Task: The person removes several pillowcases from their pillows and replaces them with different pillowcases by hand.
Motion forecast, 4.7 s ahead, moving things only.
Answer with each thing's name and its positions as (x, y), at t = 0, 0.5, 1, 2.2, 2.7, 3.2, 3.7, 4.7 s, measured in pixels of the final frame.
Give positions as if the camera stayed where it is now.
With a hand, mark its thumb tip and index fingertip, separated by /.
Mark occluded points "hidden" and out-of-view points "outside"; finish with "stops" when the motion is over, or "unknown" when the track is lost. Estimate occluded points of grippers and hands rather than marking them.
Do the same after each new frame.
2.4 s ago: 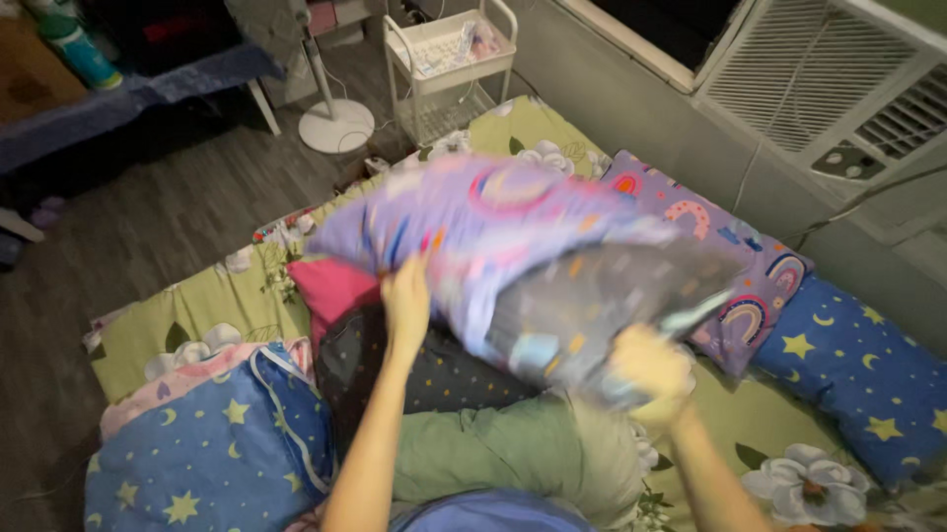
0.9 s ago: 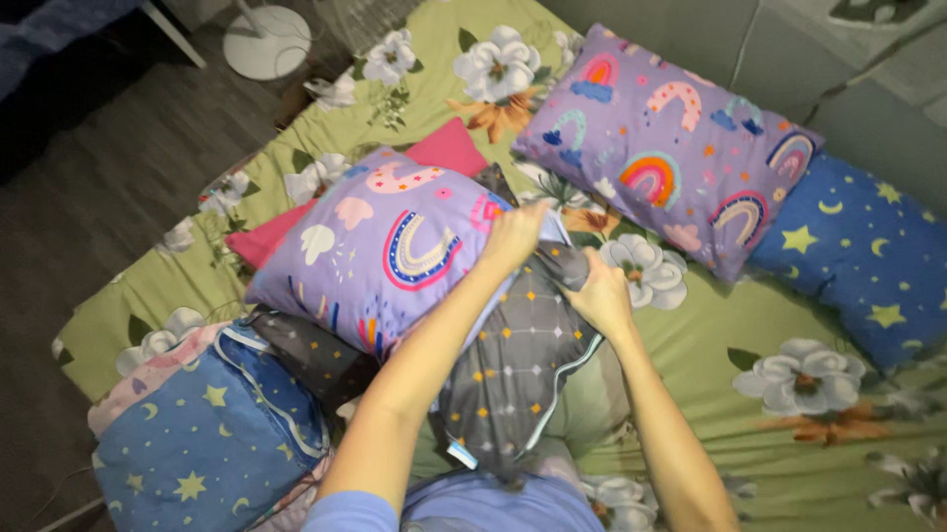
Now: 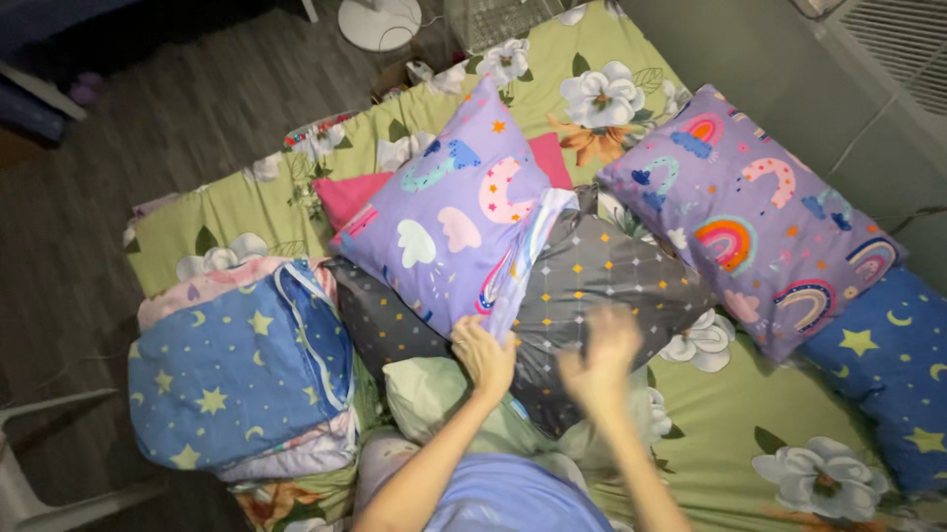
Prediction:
purple rainbow pillowcase: (451, 214) (442, 206) (458, 219) (434, 250) (377, 228) (406, 241) (396, 294) (403, 288)
grey diamond-patterned pillow: (599, 303) (576, 297) (546, 379) (541, 405) (538, 362) (595, 333) (596, 371) (596, 371)
left hand: (506, 330)/(479, 312) (455, 302)/(450, 292) (400, 257)/(374, 236) (521, 247)/(533, 237) (367, 182)/(368, 185) (371, 201)/(386, 190) (389, 284)/(405, 270) (301, 321)/(293, 283)
right hand: (564, 351)/(594, 308) (549, 328)/(548, 287) (619, 404)/(601, 368) (527, 334)/(534, 315) (638, 420)/(641, 380) (624, 302)/(647, 279) (462, 292)/(443, 291) (611, 263)/(613, 213)

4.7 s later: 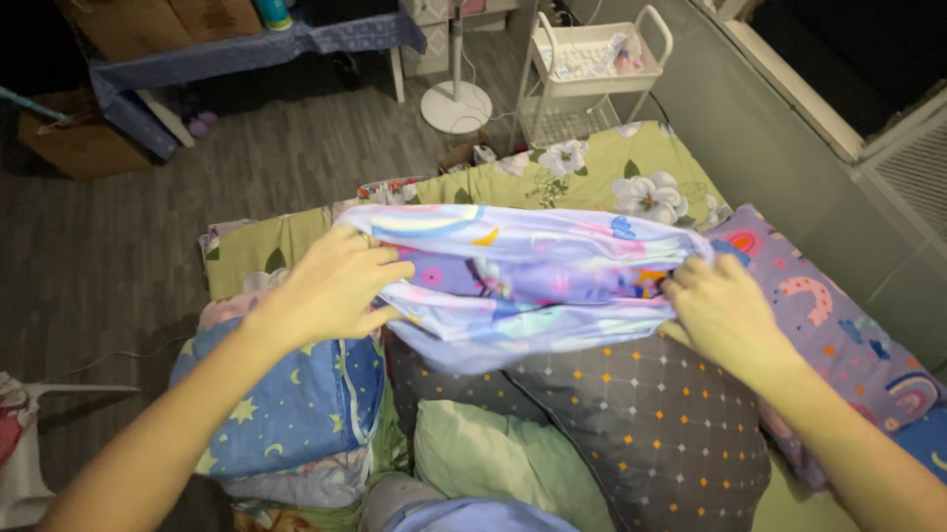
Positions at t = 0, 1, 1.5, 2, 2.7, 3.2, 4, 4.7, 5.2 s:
purple rainbow pillowcase: (518, 284) (350, 294) (281, 287) (145, 342) (250, 358) (280, 326) stops
grey diamond-patterned pillow: (651, 421) (651, 421) (651, 421) (651, 421) (651, 421) (585, 304) (621, 361) (515, 285) (530, 239)
left hand: (396, 310)/(399, 276) (144, 242)/(137, 238) (69, 269)/(54, 262) outside (380, 438)/(379, 416) (447, 329)/(448, 322) (500, 345)/(493, 329) (499, 326)/(488, 289) (605, 338)/(608, 303)
right hand: (669, 330)/(678, 286) (574, 142)/(567, 139) (467, 118)/(474, 113) (230, 149)/(215, 135) (375, 260)/(372, 259) (639, 315)/(639, 304) (741, 472)/(739, 466) (573, 345)/(591, 320) (700, 450)/(715, 445)

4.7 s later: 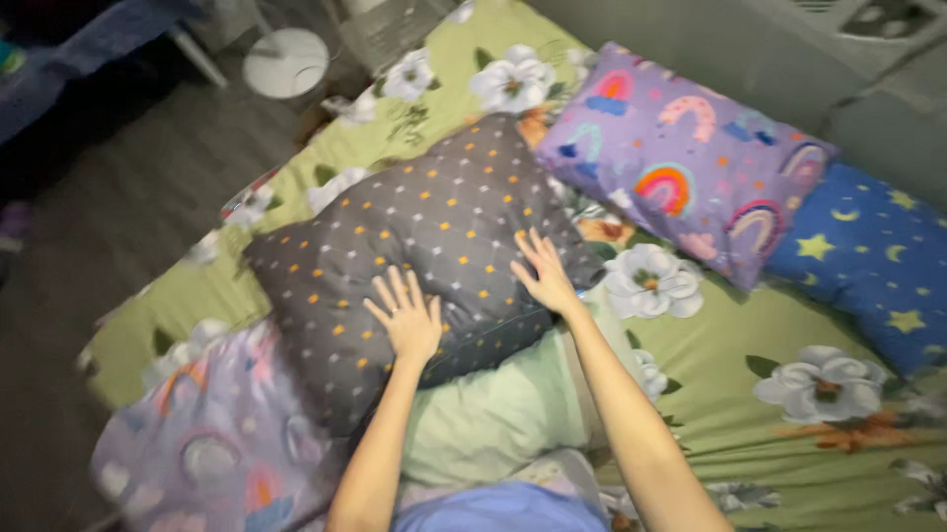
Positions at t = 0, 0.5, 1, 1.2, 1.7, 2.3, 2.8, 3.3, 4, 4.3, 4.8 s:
grey diamond-patterned pillow: (422, 259) (397, 251) stops
purple rainbow pillowcase: (684, 160) (684, 160) (684, 160) (680, 133) (676, 191) (678, 172) (711, 198) (711, 232) (747, 291) (780, 324) (725, 300)
left hand: (437, 297)/(407, 268) (537, 253)/(523, 219) (577, 240)/(562, 203) (574, 244)/(558, 211) (573, 206)/(568, 214) (647, 189)/(639, 174) (611, 217)/(606, 186) (589, 211)/(555, 169) (641, 168)/(647, 154) (650, 183)/(654, 173) (605, 151)/(605, 146)
right hand: (515, 272)/(519, 239) (668, 293)/(677, 281) (725, 255)/(746, 264) (725, 247)/(725, 257) (747, 274)/(748, 257) (716, 390)/(719, 373) (879, 182)/(893, 173) (915, 278)/(927, 274) (865, 293)/(902, 261) (661, 183)/(668, 170) (704, 219)/(694, 210)

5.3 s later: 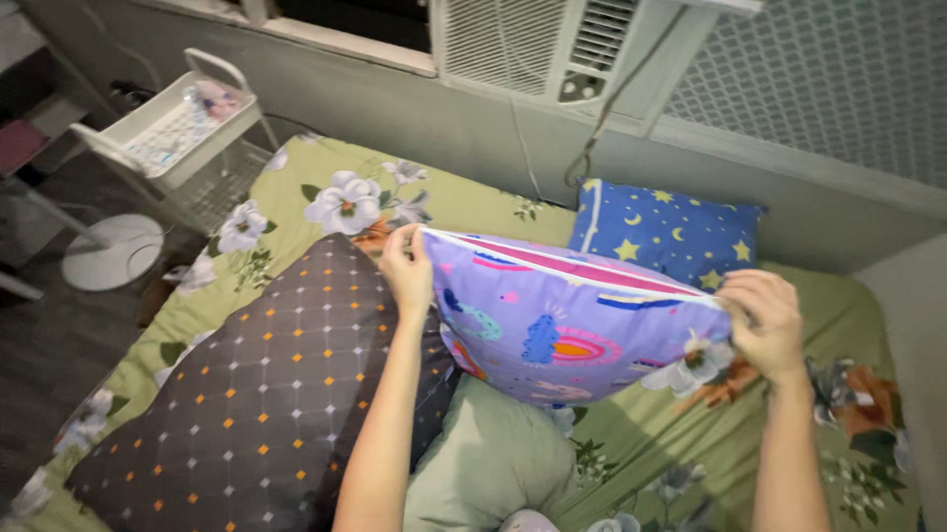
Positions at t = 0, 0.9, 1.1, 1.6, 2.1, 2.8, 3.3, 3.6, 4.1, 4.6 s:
purple rainbow pillowcase: (570, 322) (576, 361) (577, 366) (575, 371) (569, 427) (545, 353) (552, 350) (524, 398) (565, 309) (573, 292)
pink pillow: (584, 272) (576, 317) (577, 325) (576, 322) (575, 373) (560, 415) (596, 436) (615, 405) (693, 341) (639, 364)
left hand: (417, 231)/(416, 227) (454, 305)/(445, 280) (446, 307)/(448, 289) (442, 270)/(457, 273) (468, 334)/(471, 322) (472, 371)/(483, 366) (493, 383)/(504, 377) (506, 339)/(496, 344) (613, 419)/(575, 398) (511, 375)/(521, 370)
right hand: (730, 302)/(724, 296) (707, 371)/(723, 327) (714, 361)/(729, 335) (730, 340)/(716, 333) (695, 393)/(685, 378) (655, 440)/(642, 420) (557, 473)/(573, 389) (587, 373)/(603, 335) (756, 301)/(744, 299) (662, 377)/(757, 363)

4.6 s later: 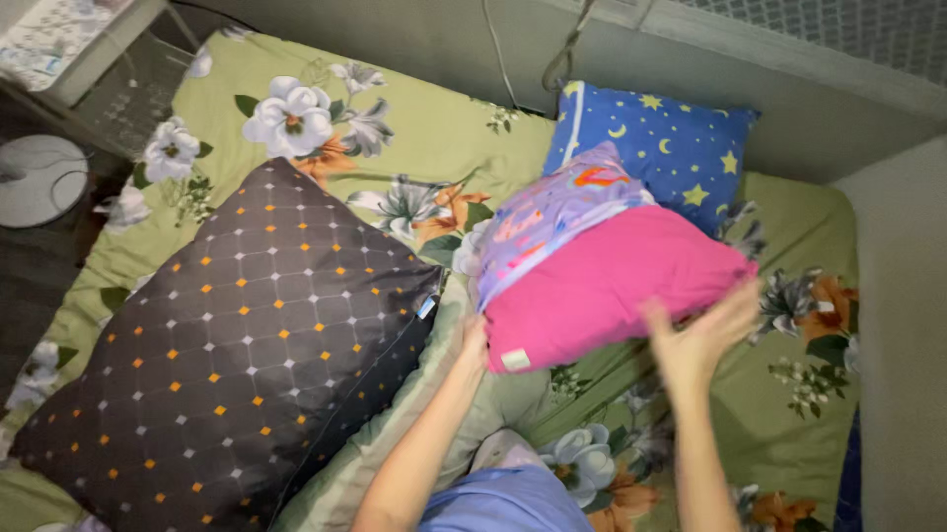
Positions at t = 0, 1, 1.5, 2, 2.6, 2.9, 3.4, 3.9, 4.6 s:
purple rainbow pillowcase: (547, 222) (482, 287) (505, 281) (539, 213) (514, 248) (505, 251) (469, 341) (460, 268) (488, 292)
pink pillow: (614, 288) (641, 290) (669, 311) (617, 379) (594, 362) (615, 348) (618, 317) (706, 280) (657, 301)
left hand: (489, 309)/(498, 303) (472, 248)/(465, 252) (520, 278)/(507, 261) (545, 233)/(553, 205) (471, 211)/(481, 190) (462, 216)/(460, 213) (438, 229)/(430, 232) (423, 212)/(438, 215) (382, 254)/(401, 248)
right hand: (640, 298)/(731, 277) (729, 313)/(746, 291) (550, 318)/(564, 269) (576, 321)/(596, 277) (567, 381)/(563, 337) (620, 383)/(613, 336) (672, 368)/(672, 331) (779, 343)/(795, 313) (543, 288)/(530, 274)

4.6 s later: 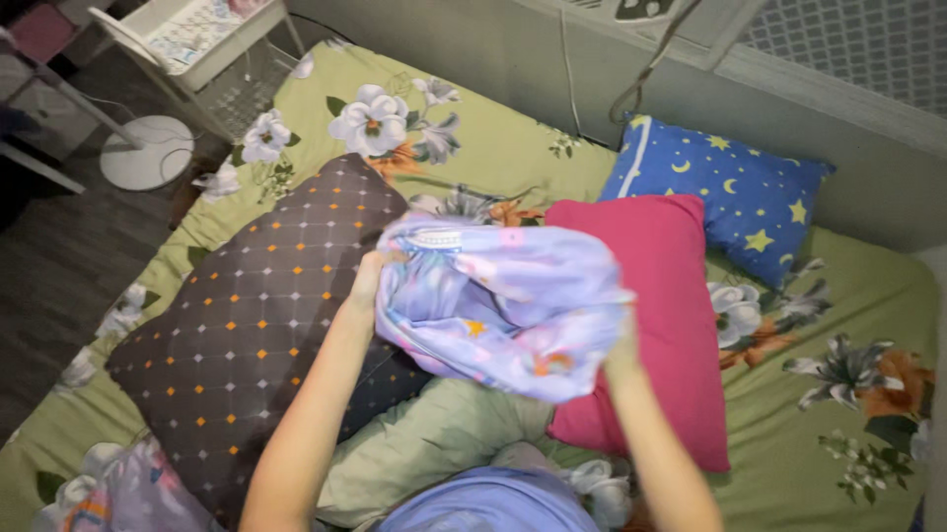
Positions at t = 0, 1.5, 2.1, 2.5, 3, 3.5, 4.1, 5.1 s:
purple rainbow pillowcase: (500, 307) (483, 358) (513, 307) (496, 302) (352, 356) (267, 483) outside outside
left hand: (403, 254)/(423, 252) (335, 291)/(386, 282) (407, 357)/(404, 338) (349, 276)/(343, 244) (119, 380)/(119, 366) outside outside (183, 438)/(170, 423)
right hand: (556, 313)/(547, 297) (652, 362)/(636, 353) (692, 292)/(680, 287) (713, 245)/(693, 228) (562, 349)/(549, 325) (258, 379)/(286, 375) (53, 465)/(38, 453) (275, 516)/(267, 510)

